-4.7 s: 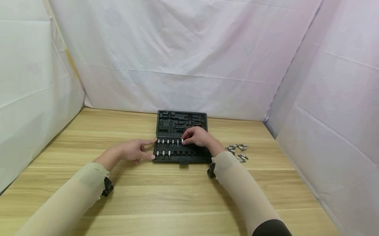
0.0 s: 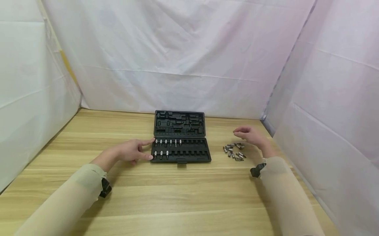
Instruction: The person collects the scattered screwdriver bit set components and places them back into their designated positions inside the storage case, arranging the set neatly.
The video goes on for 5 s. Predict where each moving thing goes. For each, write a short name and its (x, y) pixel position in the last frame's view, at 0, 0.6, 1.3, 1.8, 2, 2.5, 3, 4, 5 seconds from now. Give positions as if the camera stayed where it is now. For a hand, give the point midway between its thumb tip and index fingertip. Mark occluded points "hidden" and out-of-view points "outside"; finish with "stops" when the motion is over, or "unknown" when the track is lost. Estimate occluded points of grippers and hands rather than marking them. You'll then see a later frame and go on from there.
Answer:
silver screwdriver bit socket: (242, 144) (241, 144) (242, 136) (233, 130) (227, 130) (216, 129) (206, 129) (187, 138) (185, 141)
right hand: (235, 133) (244, 143) (245, 138) (235, 130) (229, 128) (216, 128) (206, 128) (187, 138) (184, 140)

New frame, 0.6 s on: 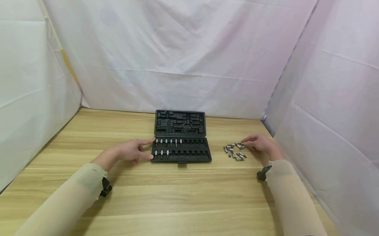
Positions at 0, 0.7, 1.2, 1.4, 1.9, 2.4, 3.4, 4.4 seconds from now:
silver screwdriver bit socket: (242, 144) (242, 136) (234, 130) (228, 130) (216, 129) (206, 128) (188, 137) (185, 140)
right hand: (245, 143) (246, 138) (235, 129) (230, 128) (216, 128) (206, 128) (187, 138) (185, 140)

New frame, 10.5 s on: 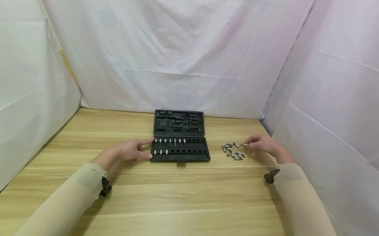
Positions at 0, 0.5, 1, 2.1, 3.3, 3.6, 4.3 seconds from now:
silver screwdriver bit socket: (244, 145) (232, 138) (217, 134) (193, 133) (189, 140) stops
right hand: (247, 147) (236, 141) (217, 132) (193, 134) (189, 140) (189, 136) (189, 137)

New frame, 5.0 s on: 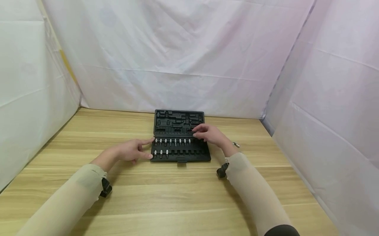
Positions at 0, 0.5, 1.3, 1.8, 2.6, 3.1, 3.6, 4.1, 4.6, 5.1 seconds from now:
silver screwdriver bit socket: (237, 145) (237, 145) (237, 145) (237, 145) (237, 145) (239, 142) (238, 134) (228, 130) (215, 130) (206, 132)
right hand: (193, 133) (204, 135) (226, 133) (237, 139) (238, 145) (243, 145) (240, 134) (227, 130) (216, 130) (206, 131)

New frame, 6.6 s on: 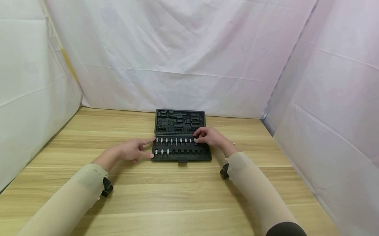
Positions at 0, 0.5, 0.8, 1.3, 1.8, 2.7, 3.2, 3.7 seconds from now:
right hand: (195, 139) (194, 138) (194, 139) (195, 139) (197, 137) (235, 144) (245, 153) (244, 154)

